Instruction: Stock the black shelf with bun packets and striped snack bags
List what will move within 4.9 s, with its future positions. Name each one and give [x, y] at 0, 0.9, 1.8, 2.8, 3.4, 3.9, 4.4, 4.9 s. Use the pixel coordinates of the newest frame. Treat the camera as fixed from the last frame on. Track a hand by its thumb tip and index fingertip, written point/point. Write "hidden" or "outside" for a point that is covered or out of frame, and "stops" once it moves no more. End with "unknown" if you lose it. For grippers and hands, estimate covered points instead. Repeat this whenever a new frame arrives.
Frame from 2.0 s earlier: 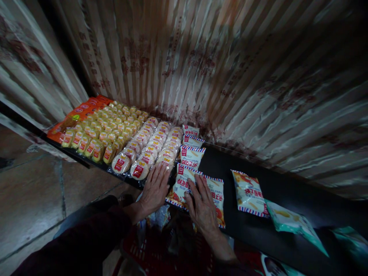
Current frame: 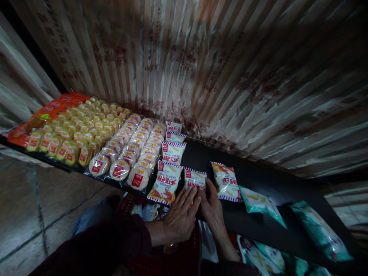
striped white and orange snack bag: [195, 186] [201, 186] [204, 187] [201, 183] [196, 182] [198, 181] [203, 177] [209, 179]
left hand: [189, 218]/[201, 199] [193, 210]/[204, 192] [190, 203]/[200, 182] [203, 193]/[199, 176] [196, 188]/[195, 179] [198, 188]/[196, 175] [201, 187]/[195, 172] [206, 198]/[200, 174]
right hand: [201, 186]/[206, 179] [208, 179]/[208, 179] [211, 177]/[211, 179] [207, 182]/[203, 172] [208, 181]/[205, 172] [206, 183]/[204, 170] [201, 183]/[208, 168] [207, 183]/[209, 171]

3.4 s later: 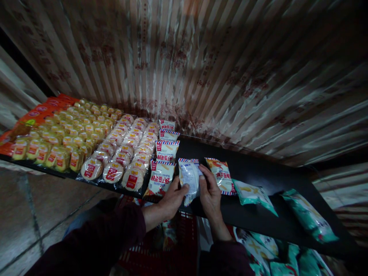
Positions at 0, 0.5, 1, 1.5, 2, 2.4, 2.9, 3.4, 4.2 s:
striped white and orange snack bag: [190, 179] [192, 178] [196, 173] [202, 175] [204, 177] [202, 179] [203, 184] [205, 189] [197, 198]
left hand: [190, 185]/[189, 176] [192, 185]/[190, 171] [194, 184]/[189, 169] [199, 194]/[194, 171] [197, 192]/[194, 172] [193, 187]/[190, 169] [192, 194]/[196, 178] [195, 201]/[200, 192] [193, 184]/[188, 186]
right hand: [201, 177]/[199, 169] [200, 179]/[198, 166] [195, 180]/[202, 164] [200, 179]/[202, 167] [208, 179]/[206, 169] [209, 175]/[202, 171] [209, 172]/[207, 172] [211, 172]/[210, 174] unknown

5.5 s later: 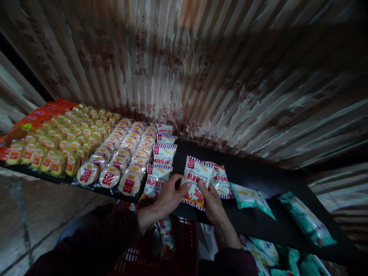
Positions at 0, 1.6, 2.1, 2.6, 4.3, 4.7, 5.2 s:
striped white and orange snack bag: [197, 182] [192, 169] [193, 163] [192, 147] [183, 140] [182, 144] [182, 144]
left hand: [189, 184]/[187, 181] [190, 188]/[185, 171] [193, 180]/[189, 165] [194, 165]/[189, 153] [184, 169]/[186, 152] [158, 182]/[156, 164] [163, 183]/[162, 166]
right hand: [198, 179]/[193, 179] [199, 176]/[201, 168] [198, 170]/[203, 162] [197, 153]/[199, 149] [187, 147]/[191, 140] [183, 163]/[181, 156] [176, 167]/[173, 160]

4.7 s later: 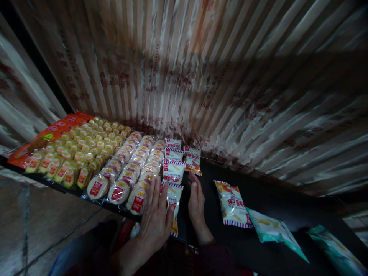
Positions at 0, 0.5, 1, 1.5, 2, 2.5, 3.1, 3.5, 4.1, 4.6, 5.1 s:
striped white and orange snack bag: [232, 204] [232, 204] [232, 204] [232, 204] [228, 201] [218, 205] [213, 204] [210, 207] [205, 217] stops
left hand: [168, 203]/[166, 182] [172, 204]/[172, 184] [171, 201]/[173, 183] [172, 201]/[173, 183] [184, 225]/[191, 209] [194, 251]/[203, 231] [206, 240]/[206, 212] [200, 236]/[206, 213] [201, 251]/[218, 238] [198, 249]/[213, 233] [200, 260]/[202, 224]
right hand: [194, 183]/[190, 174] [186, 187]/[182, 177] [186, 186]/[183, 178] [192, 189]/[189, 181] [235, 205]/[239, 198] [223, 207]/[222, 204] [215, 205]/[221, 198] [220, 202]/[221, 191] [224, 207]/[225, 199] [222, 211]/[222, 219] [215, 213]/[218, 225]

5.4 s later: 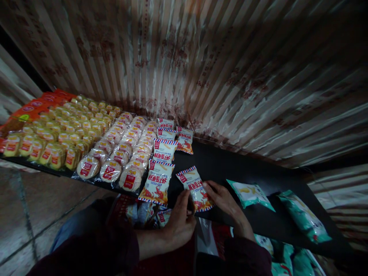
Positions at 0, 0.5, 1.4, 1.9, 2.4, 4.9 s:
striped white and orange snack bag: [195, 189] [202, 187] [177, 173] [161, 165] [156, 166] [144, 150]
left hand: [189, 218]/[190, 190] [192, 217]/[195, 188] [178, 175]/[171, 162] [156, 159]/[159, 157] [150, 160]/[152, 157] [144, 165]/[142, 148]
right hand: [203, 183]/[202, 191] [208, 185]/[202, 174] [186, 176]/[182, 160] [169, 165]/[168, 154] [165, 165]/[165, 153] unknown

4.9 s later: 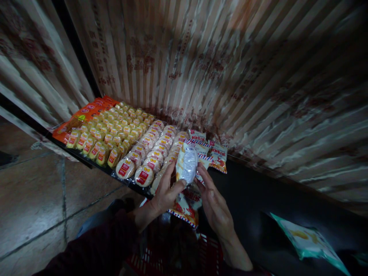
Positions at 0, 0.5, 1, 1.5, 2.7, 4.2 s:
striped white and orange snack bag: [187, 165] [184, 163] [185, 164] [196, 164] [235, 178] [222, 171]
left hand: [183, 180]/[179, 160] [175, 173]/[178, 159] [177, 173]/[179, 160] [184, 172]/[187, 160] [220, 215]/[234, 198] [222, 193]/[221, 182]

